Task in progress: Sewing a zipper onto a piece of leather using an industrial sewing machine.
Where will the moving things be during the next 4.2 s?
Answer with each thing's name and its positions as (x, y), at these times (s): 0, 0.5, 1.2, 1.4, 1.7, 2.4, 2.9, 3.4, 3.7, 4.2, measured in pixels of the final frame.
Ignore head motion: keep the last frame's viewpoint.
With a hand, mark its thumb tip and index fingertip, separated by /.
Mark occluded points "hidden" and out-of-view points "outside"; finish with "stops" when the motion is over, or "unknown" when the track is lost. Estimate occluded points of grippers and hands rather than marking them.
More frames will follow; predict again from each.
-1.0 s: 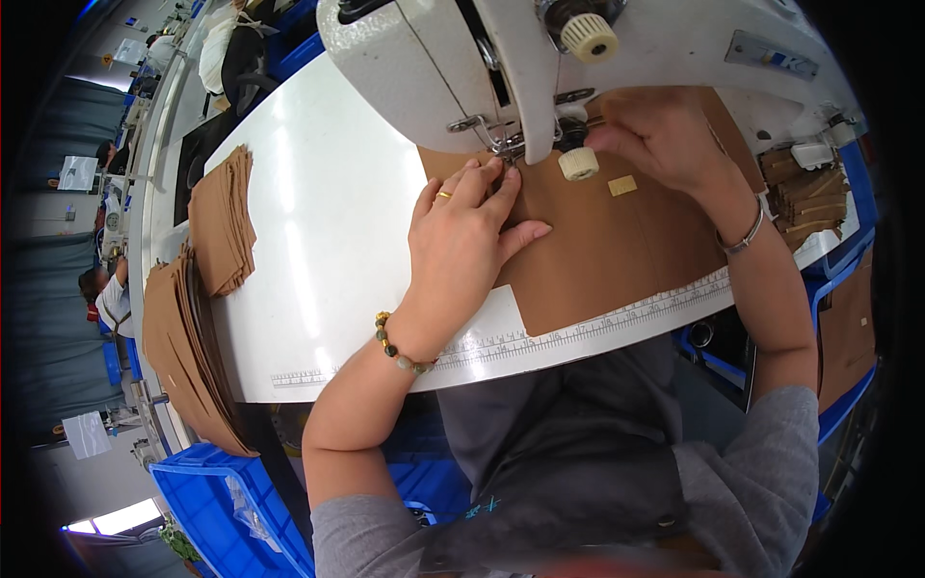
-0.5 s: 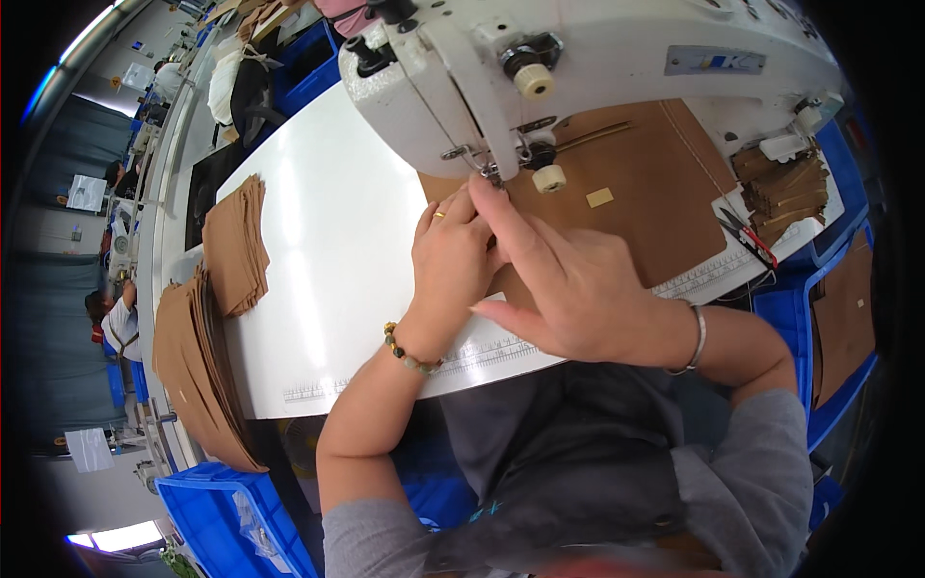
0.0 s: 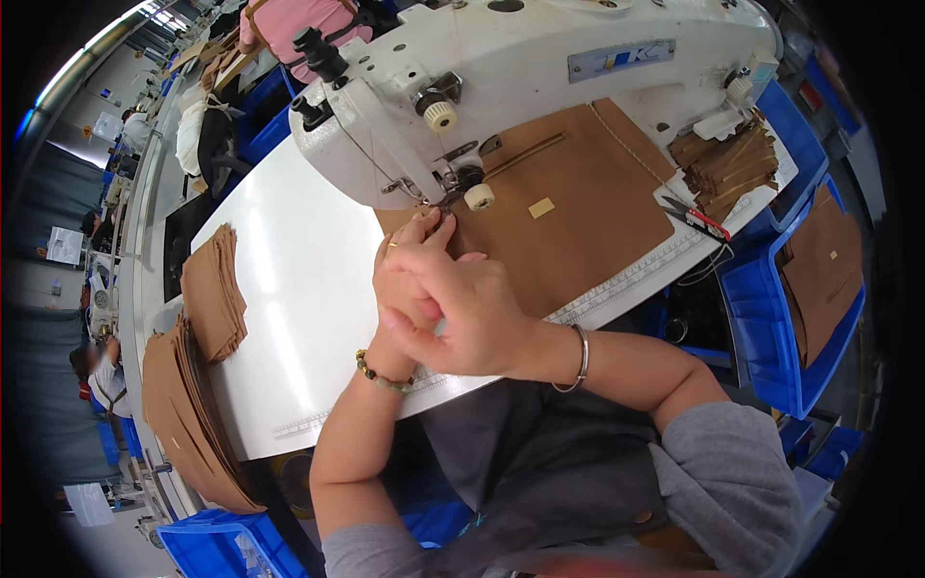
brown leather panel with zipper: (538, 202) (540, 203) (528, 310) (526, 319) (526, 316) (524, 321) (523, 324) (555, 314) (554, 316) (605, 321)
red-handled thread snips: (697, 218) (697, 218) (694, 214) (725, 186) (518, 243) (485, 261) (491, 238) (623, 219) (698, 211) (698, 211)
left hand: (463, 265)/(452, 223) (484, 287)/(460, 228) (483, 395)/(451, 340) (499, 395)/(468, 336) (514, 388)/(484, 331) unknown
right hand: (365, 309)/(375, 219) (404, 347)/(367, 302) (710, 225)/(707, 209) (726, 196)/(717, 184) (541, 244)/(533, 226) (508, 262)/(508, 248) (515, 240)/(514, 224) (676, 211)/(666, 187) (571, 225)/(581, 206) (622, 295)/(636, 272)

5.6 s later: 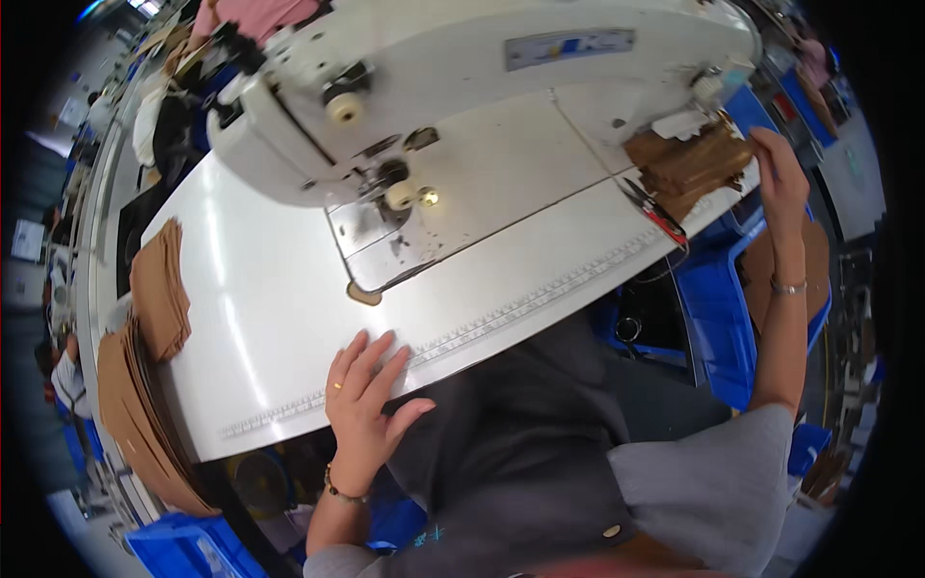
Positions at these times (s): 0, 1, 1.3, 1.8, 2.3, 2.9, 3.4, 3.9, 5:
brown zipper strip: hidden (500, 302) (449, 289) (425, 331) (509, 347) (464, 312) (465, 311) (467, 309) (531, 296)
small brown fabric piece: (158, 290) (158, 290) (158, 290) (158, 290) (158, 290) (158, 290) (158, 290) (161, 284) (464, 292)
left hand: (434, 402)/(400, 351) (349, 242)/(343, 218) (362, 255)/(373, 209) (367, 252)/(373, 209) (326, 237)/(337, 193) (360, 220)/(366, 192) (194, 275)/(188, 270) (162, 313)/(160, 315) (423, 324)/(408, 303)
right hand: (759, 148)/(753, 132) (486, 277)/(462, 266) (443, 225)/(377, 184) (420, 287)/(389, 248) (466, 356)/(461, 299) (474, 314)/(447, 303) (472, 304)/(446, 294) (472, 296)/(446, 292) (461, 247)/(426, 236)

